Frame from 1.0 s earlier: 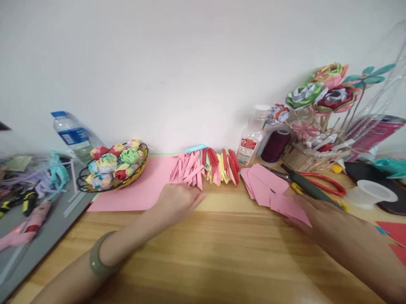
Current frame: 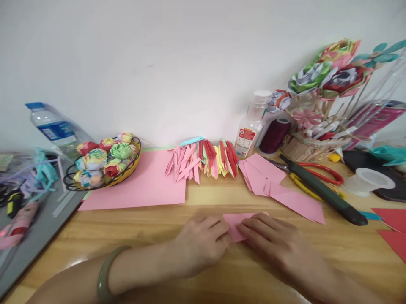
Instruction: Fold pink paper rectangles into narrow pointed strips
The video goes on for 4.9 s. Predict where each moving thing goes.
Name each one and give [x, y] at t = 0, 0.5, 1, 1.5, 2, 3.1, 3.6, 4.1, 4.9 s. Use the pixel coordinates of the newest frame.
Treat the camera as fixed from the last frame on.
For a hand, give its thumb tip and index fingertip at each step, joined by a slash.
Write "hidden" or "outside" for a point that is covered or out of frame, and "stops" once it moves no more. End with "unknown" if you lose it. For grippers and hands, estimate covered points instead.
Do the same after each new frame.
pink paper rectangle: [237, 225] [237, 223] [242, 222] [242, 222] [242, 218] [242, 220] [245, 210] [242, 212] [239, 215]
left hand: [229, 241]/[228, 237] [229, 233]/[225, 236] [225, 220]/[226, 226] [220, 221]/[220, 222] [221, 215]/[219, 222] [220, 217]/[221, 224] [234, 228]/[245, 221] [230, 230]/[235, 224] [222, 231]/[225, 227]
right hand: [251, 239]/[238, 234] [254, 229]/[247, 234] [258, 225]/[255, 223] [258, 225]/[259, 219] [256, 217]/[260, 220] [256, 219]/[263, 224] [260, 224]/[246, 217] [278, 233]/[252, 221] [270, 236]/[245, 225]

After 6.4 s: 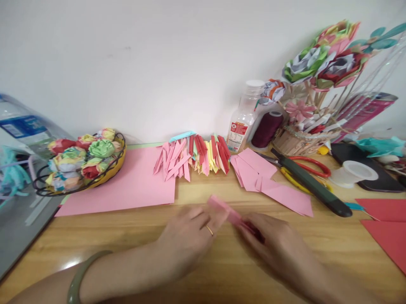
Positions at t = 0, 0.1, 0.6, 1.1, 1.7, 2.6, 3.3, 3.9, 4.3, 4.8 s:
pink paper rectangle: [227, 212] [224, 214] [224, 206] [233, 210] [233, 210] [232, 209] [233, 208] [236, 207] [228, 213] [243, 237]
left hand: [213, 229]/[226, 212] [219, 235]/[229, 222] [213, 221]/[223, 217] [218, 229]/[217, 230] [218, 234]/[218, 233] [219, 232]/[220, 232] [220, 233]/[220, 233] [217, 232]/[222, 230] [215, 224]/[216, 219] [213, 228]/[222, 219]
right hand: [242, 227]/[243, 234] [236, 243]/[233, 241] [242, 231]/[229, 229] [234, 231]/[229, 230] [232, 233]/[230, 235] [232, 222]/[236, 233] [232, 222]/[239, 232] [234, 226]/[231, 232] [232, 246]/[219, 225] [239, 210]/[232, 208]

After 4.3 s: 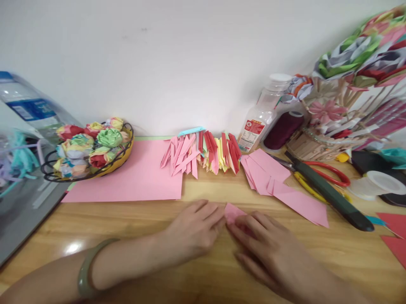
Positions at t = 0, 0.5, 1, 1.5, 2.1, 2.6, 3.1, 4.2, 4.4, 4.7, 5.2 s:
pink paper rectangle: [236, 215] [252, 241] [253, 244] [252, 244] [251, 245] [251, 246] [250, 246] [242, 209] stops
left hand: [222, 225]/[223, 220] [221, 229]/[230, 221] [221, 227]/[230, 223] [221, 222]/[234, 216] [221, 224]/[234, 217] [222, 223]/[233, 218] [219, 222]/[232, 219] [230, 234]/[232, 231] [230, 232]/[230, 231] stops
right hand: [240, 250]/[226, 226] [249, 213]/[241, 210] [244, 212]/[240, 214] [248, 220]/[237, 217] [252, 224]/[237, 220] [252, 225]/[237, 221] [272, 239]/[271, 242] [248, 227]/[244, 233] [246, 221]/[246, 231] stops

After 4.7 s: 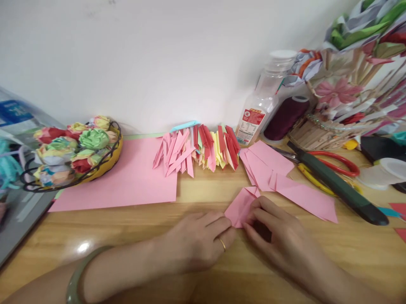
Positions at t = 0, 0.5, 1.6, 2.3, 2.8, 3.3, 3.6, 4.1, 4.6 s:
pink paper rectangle: [242, 207] [242, 207] [242, 219] [260, 247] [252, 246] stops
left hand: [230, 238]/[233, 234] [231, 237]/[230, 232] [227, 228]/[227, 224] [224, 233]/[238, 229] [225, 226]/[236, 220] stops
right hand: [247, 221]/[251, 232] [247, 219]/[250, 230] [258, 245]/[238, 236] [249, 213]/[253, 222] [253, 221]/[241, 220] [258, 231]/[242, 221] [258, 232]/[242, 221] [261, 232]/[244, 224] [259, 234]/[243, 224]

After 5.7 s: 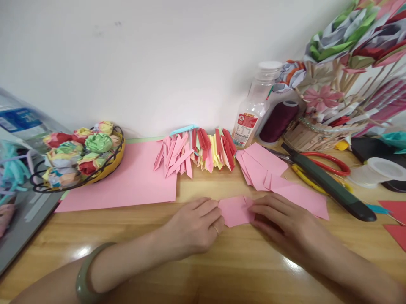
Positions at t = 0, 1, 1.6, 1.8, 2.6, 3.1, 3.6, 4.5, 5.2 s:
pink paper rectangle: [237, 211] [235, 208] [234, 207] [233, 206] [234, 208] [234, 207] [233, 209] [224, 233] [230, 211]
left hand: [225, 221]/[220, 223] [229, 218]/[225, 220] [224, 211]/[222, 217] [222, 210]/[221, 217] [218, 210]/[219, 215] [234, 215]/[228, 214] [213, 222]/[222, 222] [227, 220]/[225, 210] [222, 213]/[224, 212]
right hand: [257, 221]/[250, 219] [254, 211]/[250, 217] [247, 207]/[253, 214] [245, 203]/[253, 212] [246, 201]/[253, 211] [260, 223]/[241, 218] [266, 226]/[245, 218] [246, 233]/[223, 220] [252, 220]/[239, 210]

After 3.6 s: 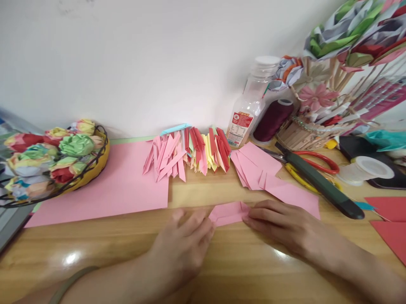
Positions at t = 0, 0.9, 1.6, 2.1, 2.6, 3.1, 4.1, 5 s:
pink paper rectangle: [228, 214] [220, 240] [226, 215] [226, 213] [227, 211] stops
left hand: [208, 231]/[218, 228] [222, 225]/[220, 214] [217, 219]/[220, 217] [217, 219]/[216, 220] [216, 214]/[216, 219] [212, 211]/[213, 217] [210, 213]/[209, 215] [218, 232]/[228, 217]
right hand: [262, 231]/[241, 222] [243, 240]/[218, 227] [248, 224]/[235, 214] [247, 218]/[239, 215] [245, 211]/[239, 214] [244, 208]/[241, 214] [244, 207]/[245, 214] [239, 233]/[223, 212]

